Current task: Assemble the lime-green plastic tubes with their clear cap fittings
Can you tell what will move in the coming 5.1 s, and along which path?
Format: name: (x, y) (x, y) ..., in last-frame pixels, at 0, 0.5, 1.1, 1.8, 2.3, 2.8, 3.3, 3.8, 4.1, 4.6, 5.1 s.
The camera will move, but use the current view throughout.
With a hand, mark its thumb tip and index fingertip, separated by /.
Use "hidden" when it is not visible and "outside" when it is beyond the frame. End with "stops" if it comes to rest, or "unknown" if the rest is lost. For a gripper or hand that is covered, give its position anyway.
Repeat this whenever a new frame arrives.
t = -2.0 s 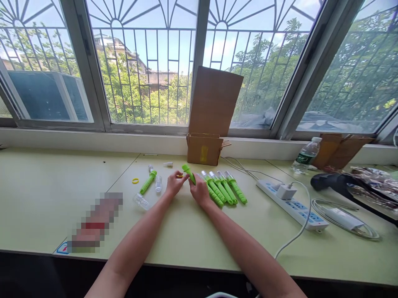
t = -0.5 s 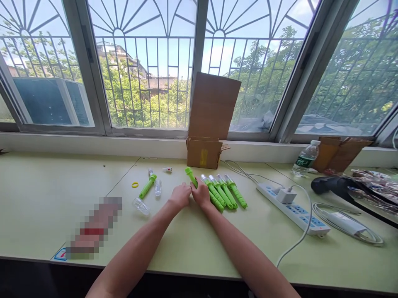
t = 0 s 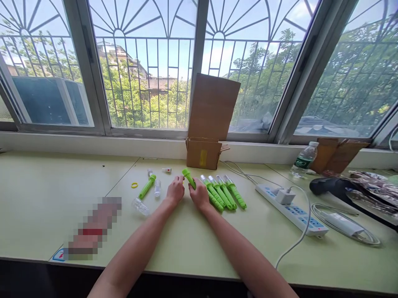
lime-green plastic tube: (191, 180) (189, 182) (186, 184) (186, 186) (188, 185) (188, 184) (188, 185) stops
left hand: (181, 186)/(184, 181) (181, 186)/(183, 181) (177, 184)/(175, 179) (174, 179)/(172, 176) (177, 179)/(176, 178) (179, 180)/(178, 178) (183, 178)/(179, 177) (181, 178)/(179, 177) (181, 178)/(179, 177) (182, 179)/(180, 177) (185, 180)/(183, 179)
right hand: (190, 185)/(189, 182) (189, 187)/(188, 182) (186, 189)/(185, 182) (188, 191)/(185, 186) (189, 190)/(186, 184) (189, 190)/(186, 185) (189, 190)/(187, 186) (189, 190)/(186, 184) (189, 191)/(186, 184) (188, 190)/(187, 183) (185, 191)/(189, 177)

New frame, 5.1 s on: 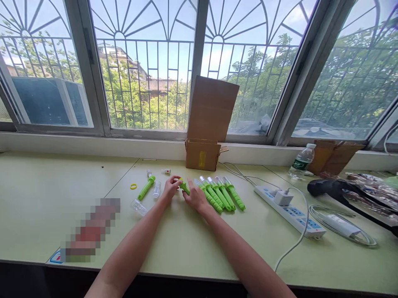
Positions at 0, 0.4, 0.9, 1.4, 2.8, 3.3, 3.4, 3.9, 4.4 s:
lime-green plastic tube: (187, 190) (192, 199) stops
left hand: (184, 182)/(182, 180) (186, 183)/(184, 181) (187, 184)/(184, 182) (186, 185)/(182, 182) (191, 183)/(183, 183) stops

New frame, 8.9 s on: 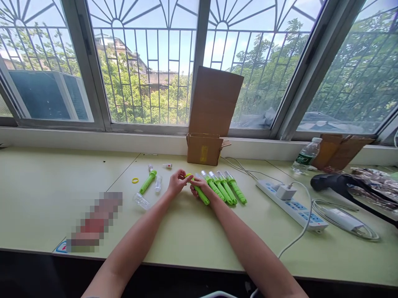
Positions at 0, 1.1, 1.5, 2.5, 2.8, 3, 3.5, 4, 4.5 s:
lime-green plastic tube: (199, 191) (197, 191) (195, 191) (188, 183) (190, 182) (189, 182) (190, 182) (191, 184) (192, 187)

